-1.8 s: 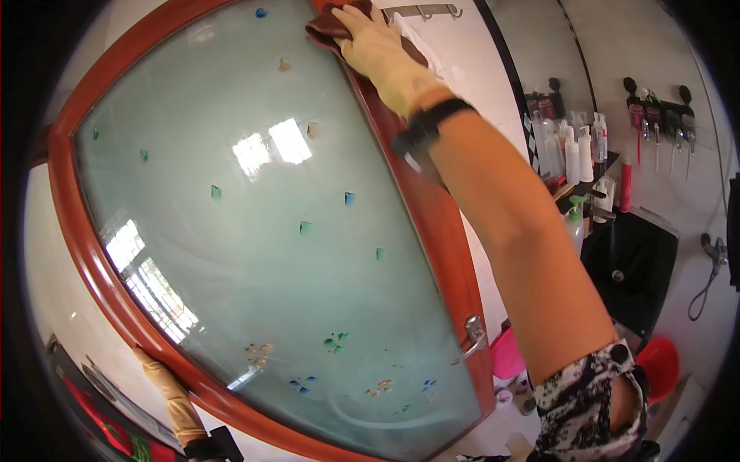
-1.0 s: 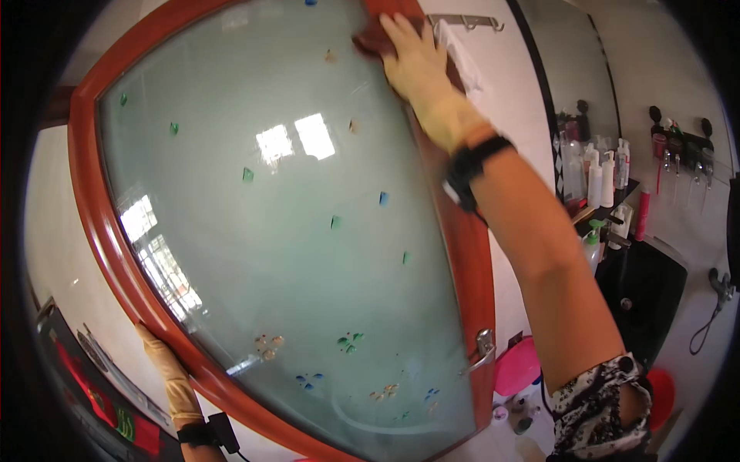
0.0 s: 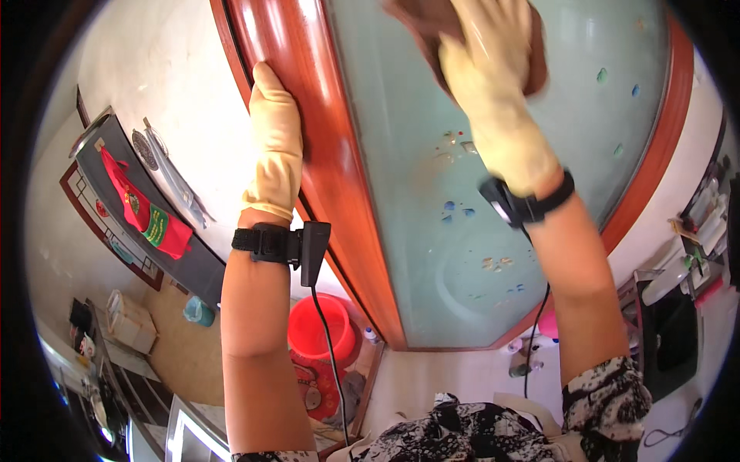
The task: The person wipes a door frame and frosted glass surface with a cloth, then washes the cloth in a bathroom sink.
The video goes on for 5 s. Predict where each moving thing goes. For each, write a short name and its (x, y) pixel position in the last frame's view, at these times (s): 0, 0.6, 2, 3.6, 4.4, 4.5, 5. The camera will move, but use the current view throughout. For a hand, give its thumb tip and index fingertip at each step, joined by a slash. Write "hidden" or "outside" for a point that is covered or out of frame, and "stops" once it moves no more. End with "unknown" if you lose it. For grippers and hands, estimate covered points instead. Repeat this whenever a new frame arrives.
brown cleaning cloth: (462, 37) (412, 287) (370, 230) (407, 314) (424, 302) (496, 267) (446, 261)
left hand: (260, 62)/(291, 68) (275, 62)/(300, 64) (273, 173)/(284, 156) (348, 260)/(357, 238) (345, 257)/(347, 237) stops
right hand: (449, 25)/outside (400, 296)/(382, 288) (354, 243)/(341, 229) (400, 322)/(389, 317) (429, 309)/(420, 300) (488, 273)/(493, 264) (437, 264)/(428, 259)

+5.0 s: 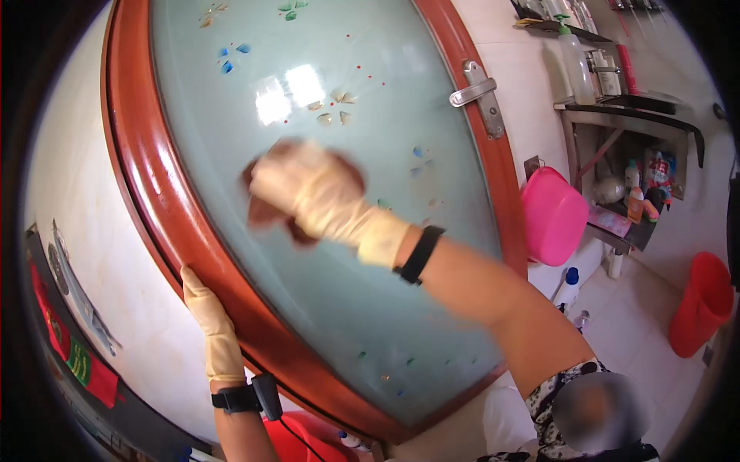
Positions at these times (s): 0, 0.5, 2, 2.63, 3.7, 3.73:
brown cleaning cloth: (298, 191) (342, 128) (438, 131) (462, 167) (490, 281) (482, 271)
left hand: (183, 266)/(197, 257) (183, 270)/(195, 261) (180, 268)/(189, 260) (180, 267)/(186, 260) (179, 263)/(183, 260) (177, 264)/(180, 262)
right hand: (291, 206)/(269, 196) (337, 135)/(336, 123) (431, 129)/(448, 100) (442, 167)/(464, 141) (482, 283)/(499, 271) (471, 271)/(488, 256)

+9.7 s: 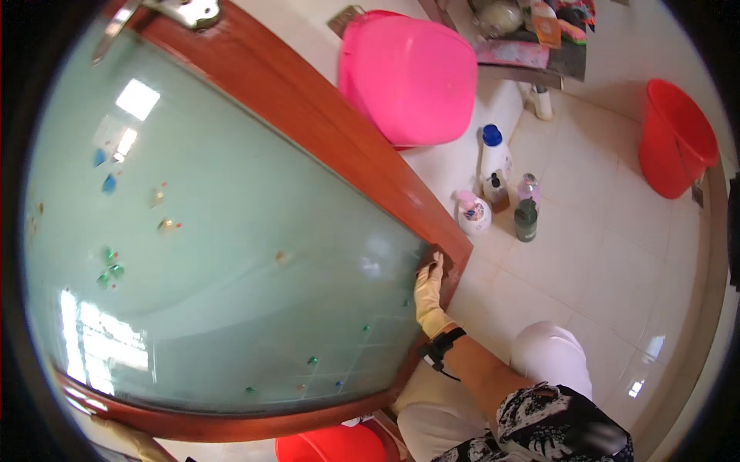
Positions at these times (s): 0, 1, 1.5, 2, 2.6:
brown cleaning cloth: (435, 263) (248, 245) (198, 391) (73, 302) (199, 340)
right hand: (426, 264)/(439, 249) (254, 276)/(219, 249) (218, 407)/(200, 409) (95, 330)/(51, 312) (209, 344)/(160, 325)

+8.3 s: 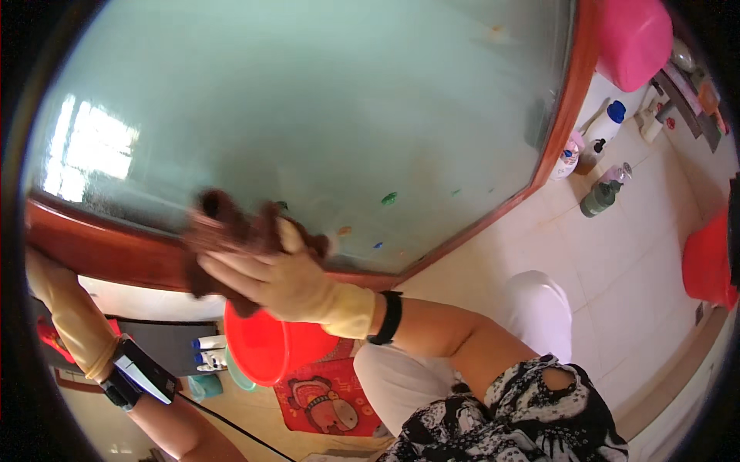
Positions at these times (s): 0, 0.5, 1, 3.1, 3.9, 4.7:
brown cleaning cloth: (249, 243) (434, 262) (465, 237) (321, 256) (409, 245) (421, 242)
right hand: (255, 278)/(217, 259) (443, 275)/(430, 273) (468, 241)/(462, 231) (353, 242)/(322, 250) (486, 48)/outside (483, 48)/outside

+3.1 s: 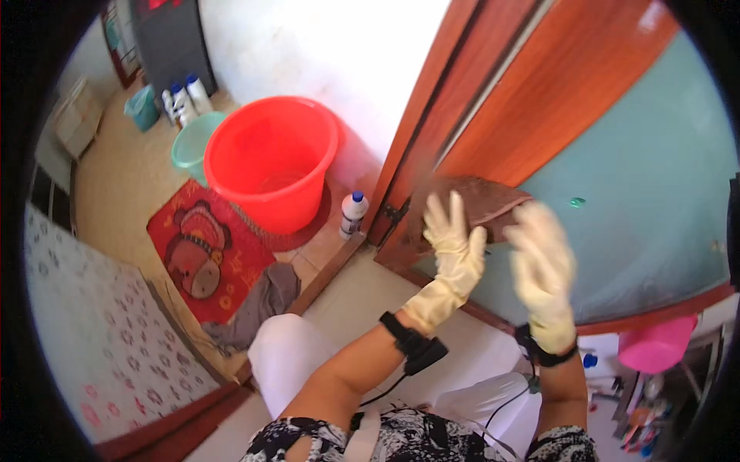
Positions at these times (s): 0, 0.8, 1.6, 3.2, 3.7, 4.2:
brown cleaning cloth: (468, 210) (414, 256) (422, 266) (390, 198) (379, 223) (381, 235)
left hand: (485, 228)/(456, 194) (438, 252)/(433, 246) (437, 257)/(439, 253) (389, 207)/(376, 200) (384, 228)/(385, 232) (380, 235)/(382, 239)
right hand: (534, 249)/(526, 229) (636, 274)/(663, 265) stops

